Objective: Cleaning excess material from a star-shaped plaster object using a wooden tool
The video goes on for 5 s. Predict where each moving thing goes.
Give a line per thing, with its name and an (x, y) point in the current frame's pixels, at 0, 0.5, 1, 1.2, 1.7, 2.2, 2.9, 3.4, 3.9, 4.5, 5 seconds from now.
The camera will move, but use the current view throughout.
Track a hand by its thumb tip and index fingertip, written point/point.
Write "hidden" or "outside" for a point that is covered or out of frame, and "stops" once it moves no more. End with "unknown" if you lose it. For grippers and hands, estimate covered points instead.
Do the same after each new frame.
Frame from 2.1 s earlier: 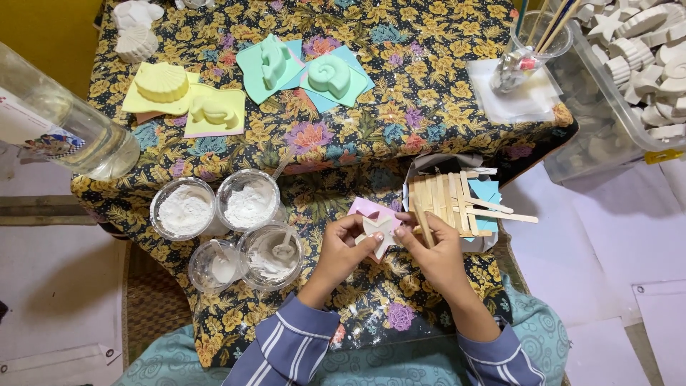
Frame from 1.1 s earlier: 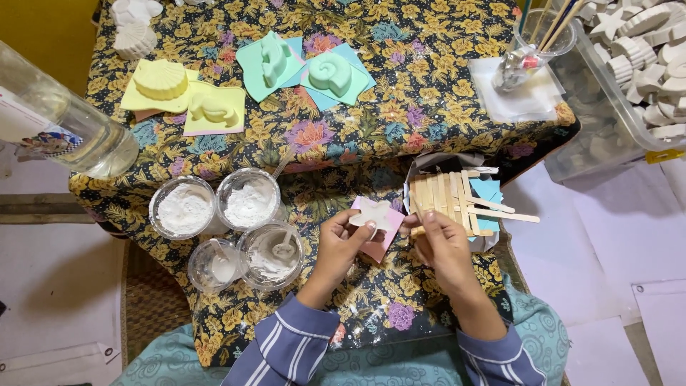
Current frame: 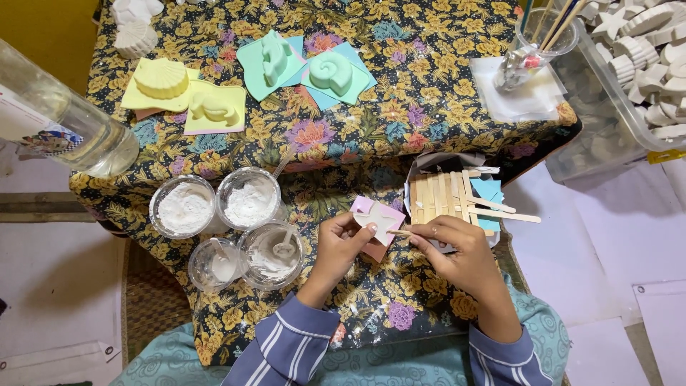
white plaster star: (376, 223) (376, 224) (377, 224) (377, 224) (367, 215) (369, 218) (370, 220) (369, 220) (380, 228) (382, 229) (384, 235)
wooden craft stick: (407, 234) (405, 237) (406, 233) (405, 241) (412, 217) (408, 225) (416, 220) (410, 222) (414, 227) (449, 216) (427, 228)
left hand: (373, 228)/(371, 223) (375, 227)/(374, 224) (379, 229)/(378, 226) (377, 227)/(378, 225) (367, 218)/(368, 221) (380, 222)/(369, 229) (379, 224)/(369, 229) (380, 224)/(370, 230) (385, 233)/(377, 233) (385, 234)/(379, 232) (389, 239)/(387, 236)
right hand: (412, 236)/(407, 231) (409, 239)/(405, 234) (410, 235)/(406, 230) (409, 243)/(404, 239) (413, 221)/(410, 216) (407, 228)/(403, 222) (414, 223)/(413, 217) (412, 225)/(410, 219) (387, 240)/(394, 219) (422, 215)/(421, 205) (396, 240)/(401, 211)

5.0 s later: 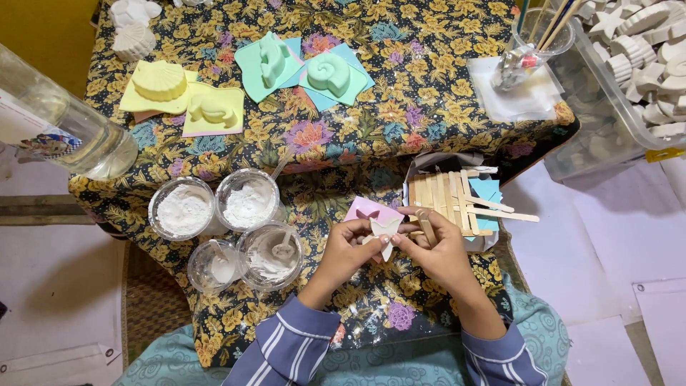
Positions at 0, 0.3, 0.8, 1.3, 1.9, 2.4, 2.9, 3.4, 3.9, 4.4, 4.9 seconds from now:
white plaster star: (384, 235) (382, 223) (377, 224) stops
wooden craft stick: (427, 227) (428, 224) (411, 235) (408, 237) (406, 237) (410, 226) (409, 229) (407, 231) (410, 231) (416, 225) (410, 235)
left hand: (389, 239)/(387, 235) (384, 234)/(380, 226) (378, 228)/(378, 225) (379, 229)/(378, 226) (378, 231)/(378, 225) (378, 231)/(377, 226) stops
right hand: (396, 239)/(401, 210) (395, 234)/(404, 204) (419, 236)/(413, 232) (417, 240)/(411, 235) (412, 238)/(408, 234) (417, 229)/(415, 227) (409, 232)/(409, 230) (406, 232)/(408, 233) (410, 233)/(411, 233) (417, 227)/(419, 226) (412, 238)/(408, 233)

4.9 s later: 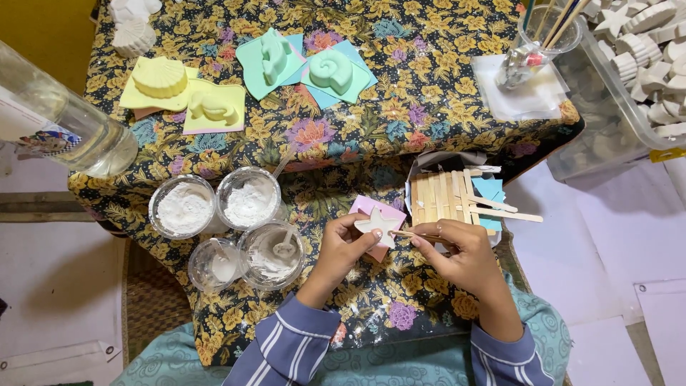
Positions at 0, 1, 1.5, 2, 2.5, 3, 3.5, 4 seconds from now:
wooden craft stick: (413, 235) (433, 221) (457, 203) (478, 210) stops
left hand: (381, 230)/(376, 230) (373, 218)/(371, 224) (376, 223)/(376, 218) (372, 221)/(372, 212) (380, 225)/(379, 218) (381, 226)/(383, 222) (382, 230)/(386, 223) (385, 235)/(390, 226)
right hand: (414, 237)/(410, 232) (433, 223)/(429, 221) (442, 207)/(454, 195) (403, 244)/(400, 197) (447, 205)/(443, 203) (405, 253)/(396, 200) (401, 259)/(388, 219) (402, 261)/(388, 223)

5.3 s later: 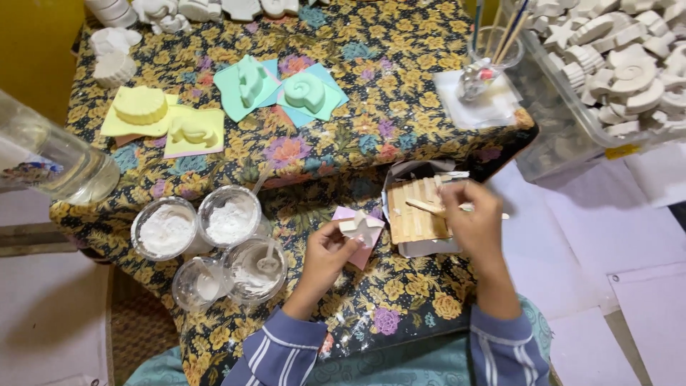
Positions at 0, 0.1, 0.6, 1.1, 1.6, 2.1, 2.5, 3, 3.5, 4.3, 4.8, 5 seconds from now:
white plaster star: (361, 228) (359, 226) (361, 232) (355, 230) (360, 240) (372, 259) (374, 259) (356, 234) (343, 228) (354, 230) stops
dark sandpaper sheet: (415, 173) (415, 173) (412, 174) (433, 159) (465, 185) (406, 240) (422, 233) (421, 244) (394, 236) (375, 234) (375, 235) (381, 232)
left hand: (363, 240)/(359, 225) (361, 235)/(357, 223) (357, 234)/(357, 226) (353, 231)/(356, 225) (358, 244)/(361, 231) (367, 259)/(380, 254) (376, 259)/(384, 253) (349, 239)/(349, 232) (347, 233)/(340, 219) (358, 246)/(349, 223) stops
right hand: (439, 188)/(439, 197) (450, 171)/(452, 176) (430, 176)/(425, 169) (455, 147)/(454, 144) (499, 153)/(503, 165) (426, 204)/(430, 217) (436, 196)/(431, 200) (432, 215)/(429, 214) (384, 241)/(386, 222) (364, 248)/(363, 229) (364, 248)/(362, 230) (372, 245)/(372, 225)

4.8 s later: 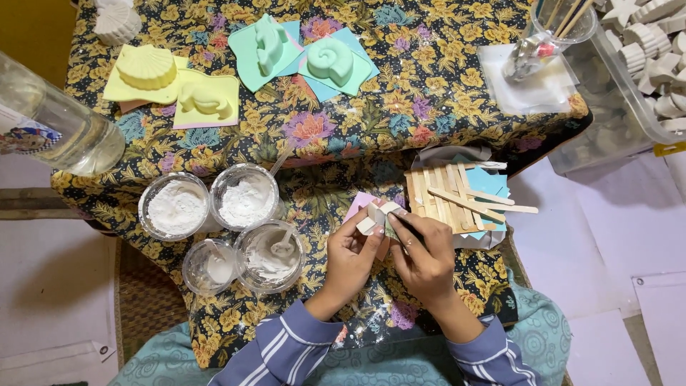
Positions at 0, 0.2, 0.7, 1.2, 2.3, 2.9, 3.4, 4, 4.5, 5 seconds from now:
dark sandpaper sheet: (401, 224) (408, 221) (410, 221) (415, 223) (430, 233) (425, 230) (423, 229) (422, 234) (424, 231) (432, 222)
left hand: (381, 231)/(374, 203) (384, 233)/(375, 205) (383, 233)/(375, 206) (379, 229)/(371, 205) (369, 231)/(370, 202) (371, 236)/(370, 202) (372, 236)/(372, 203) (370, 235)/(372, 200) (363, 229)/(366, 196) (362, 233)/(363, 199)
right hand: (388, 237)/(388, 218) (397, 235)/(398, 214) (402, 230)/(400, 216) (406, 226)/(404, 212) (417, 242)/(414, 226) (413, 239)/(407, 223) (415, 238)/(410, 221) (410, 242)/(403, 227) (410, 240)/(388, 231) (426, 228)/(431, 200)

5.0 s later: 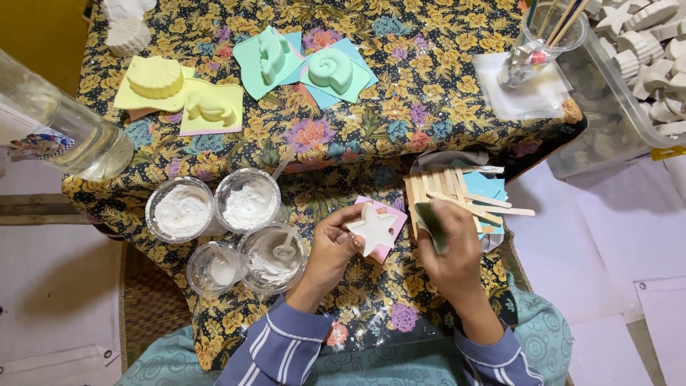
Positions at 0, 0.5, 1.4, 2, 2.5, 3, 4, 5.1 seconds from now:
white plaster star: (372, 228) (374, 229) (375, 229) (376, 229) (376, 230) (375, 222) (379, 216) (375, 216)
dark sandpaper sheet: (431, 225) (412, 238) (418, 243) (418, 241) (419, 246) (421, 267) (415, 230) (414, 237)
right hand: (425, 231)/(430, 203) (407, 251)/(404, 236) (407, 259)/(394, 245) (407, 255)/(394, 240) (411, 262)/(396, 247) (425, 281)/(399, 268) (406, 242)/(395, 227) (404, 254)/(393, 240)

